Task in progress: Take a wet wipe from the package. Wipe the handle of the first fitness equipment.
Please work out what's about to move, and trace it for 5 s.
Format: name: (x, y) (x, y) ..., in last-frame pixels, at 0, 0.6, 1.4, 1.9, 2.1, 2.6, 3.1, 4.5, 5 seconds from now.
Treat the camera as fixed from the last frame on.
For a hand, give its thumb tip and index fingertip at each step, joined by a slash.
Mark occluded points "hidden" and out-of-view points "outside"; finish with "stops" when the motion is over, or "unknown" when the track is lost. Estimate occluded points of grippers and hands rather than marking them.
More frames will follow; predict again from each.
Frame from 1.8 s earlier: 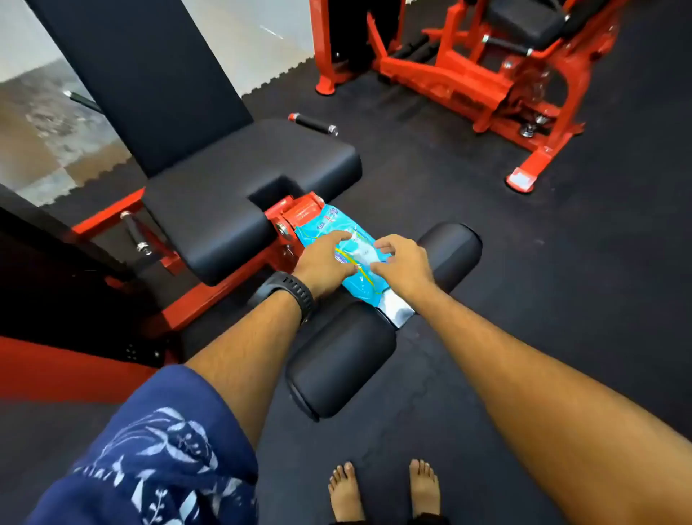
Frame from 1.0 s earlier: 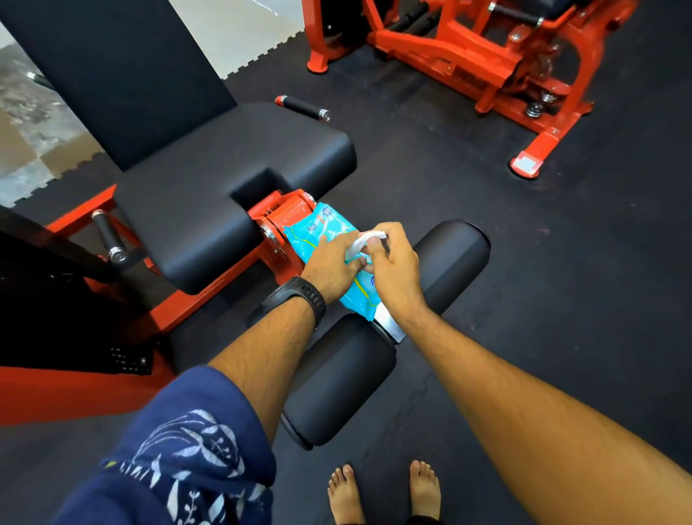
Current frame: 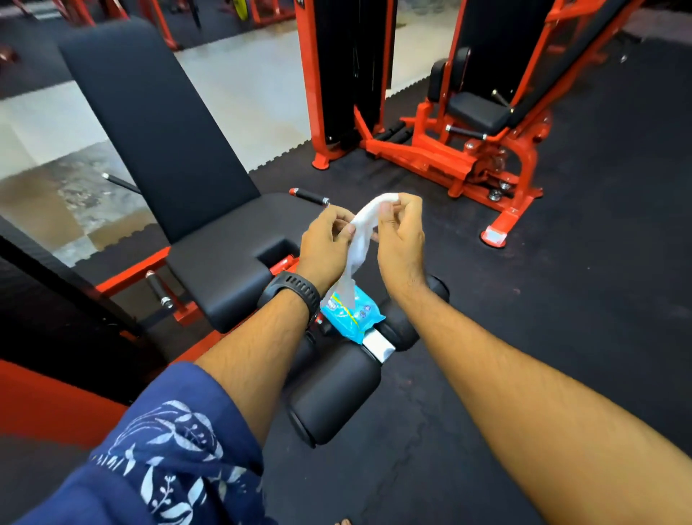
white wet wipe: (358, 240) (343, 196) hidden hidden hidden hidden hidden hidden hidden
left hand: (349, 228)/(357, 223) (353, 142)/(335, 144) unknown
right hand: (382, 206)/(386, 201) (389, 125)/(377, 150) unknown

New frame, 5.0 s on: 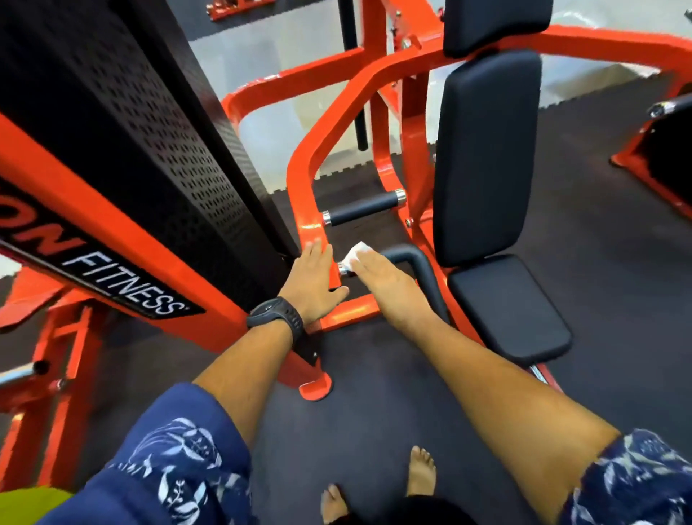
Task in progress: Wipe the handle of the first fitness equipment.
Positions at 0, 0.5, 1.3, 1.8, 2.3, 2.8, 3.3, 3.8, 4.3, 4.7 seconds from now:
white wet wipe: (373, 273) (347, 256) (355, 254) (382, 254) (362, 263) (389, 243) (400, 238) (369, 251) (367, 252) (385, 260)
left hand: (349, 288)/(326, 243) (352, 280)/(330, 234) (351, 286)/(336, 230) (349, 283)/(337, 231) (353, 277)/(336, 231) (349, 286)/(338, 232) (354, 282)/(344, 229) stops

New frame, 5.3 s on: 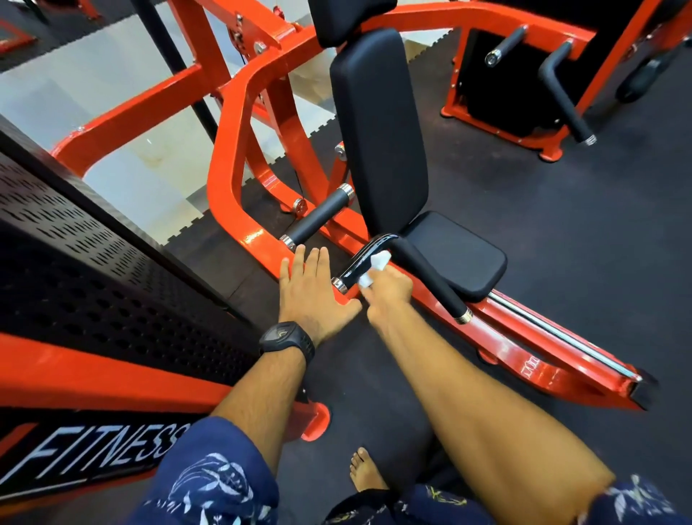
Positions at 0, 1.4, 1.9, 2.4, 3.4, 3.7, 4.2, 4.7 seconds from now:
white wet wipe: (376, 265) (345, 261) (359, 242) (362, 250) (382, 237) (361, 249) (377, 233) (390, 252)
left hand: (356, 294)/(320, 246) (354, 295)/(321, 247) (354, 295)/(322, 246) (355, 296)/(322, 248) (365, 286)/(346, 240) (362, 283)/(349, 245) (360, 286)/(354, 254) (357, 287)/(354, 261)
right hand: (368, 266)/(365, 266) (346, 275)/(343, 283) (374, 244)/(367, 242) (368, 264)/(367, 261) (392, 252)/(386, 234) (379, 255)/(360, 249) (391, 238)/(382, 243) (386, 258)/(382, 262)

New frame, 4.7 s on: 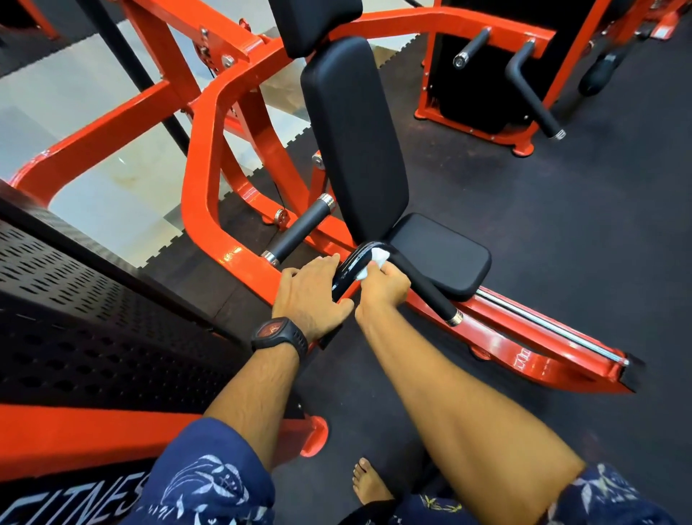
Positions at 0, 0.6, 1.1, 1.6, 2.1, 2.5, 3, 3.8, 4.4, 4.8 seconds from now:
white wet wipe: (375, 260) (375, 246) (374, 249) (375, 241) (394, 247) (370, 242) (387, 238) (393, 266) (386, 267) (384, 262)
left hand: (345, 300)/(339, 272) (351, 301)/(342, 262) (363, 289)/(350, 244) (358, 290)/(350, 245) (359, 289)/(354, 247) (360, 288)/(357, 253) (360, 288)/(354, 245) stops
right hand: (372, 267)/(368, 271) (383, 252)/(374, 243) (374, 255)/(371, 265) (389, 246)/(372, 240) (410, 261)/(406, 266) (385, 251)/(369, 250) (392, 240)/(398, 255) (398, 281)/(387, 267) (394, 273)/(387, 266) (397, 273)/(397, 274)

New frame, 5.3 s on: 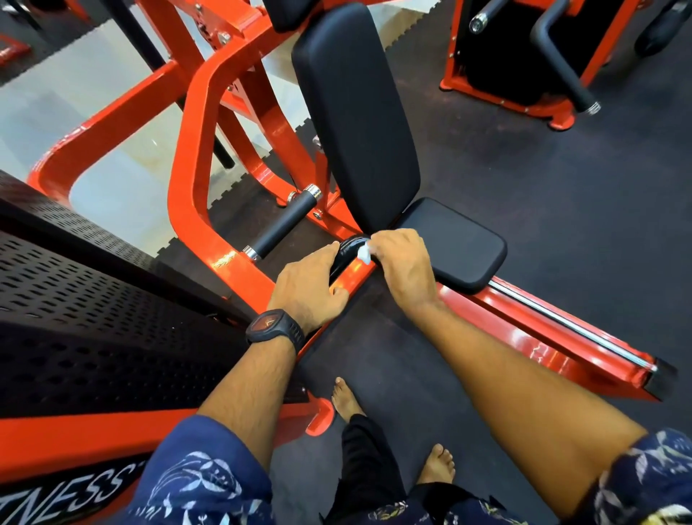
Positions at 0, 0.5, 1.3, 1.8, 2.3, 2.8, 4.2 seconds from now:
white wet wipe: (364, 252) (376, 234) (378, 259) (395, 273) (392, 266) (402, 263) (392, 281)
right hand: (376, 251)/(369, 255) (389, 237)/(376, 236) (392, 276)/(379, 264) (389, 287)/(380, 285) (402, 284)/(393, 278) (413, 280)/(400, 264) (402, 287)/(399, 281)

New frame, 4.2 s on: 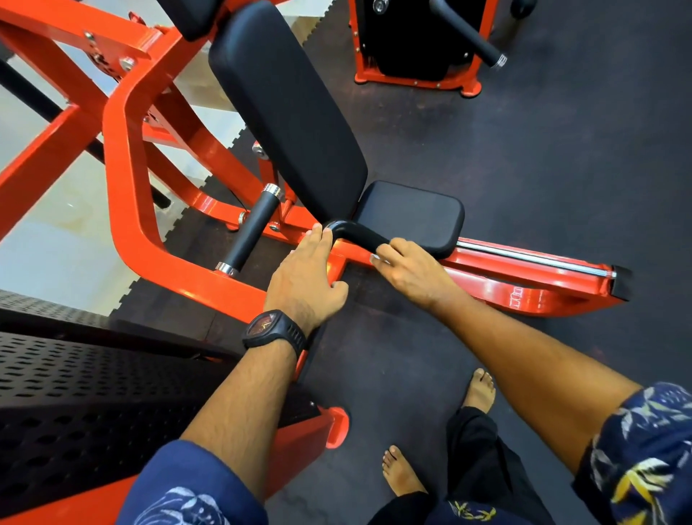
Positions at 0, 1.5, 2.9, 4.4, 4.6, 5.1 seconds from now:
white wet wipe: (375, 258) (393, 240) (392, 266) (386, 234) (399, 244) (424, 259)
right hand: (387, 260)/(382, 256) (420, 253)/(396, 247) (403, 280)/(391, 262) (399, 238)/(388, 237) (413, 245)/(405, 247) (433, 261)/(429, 272)

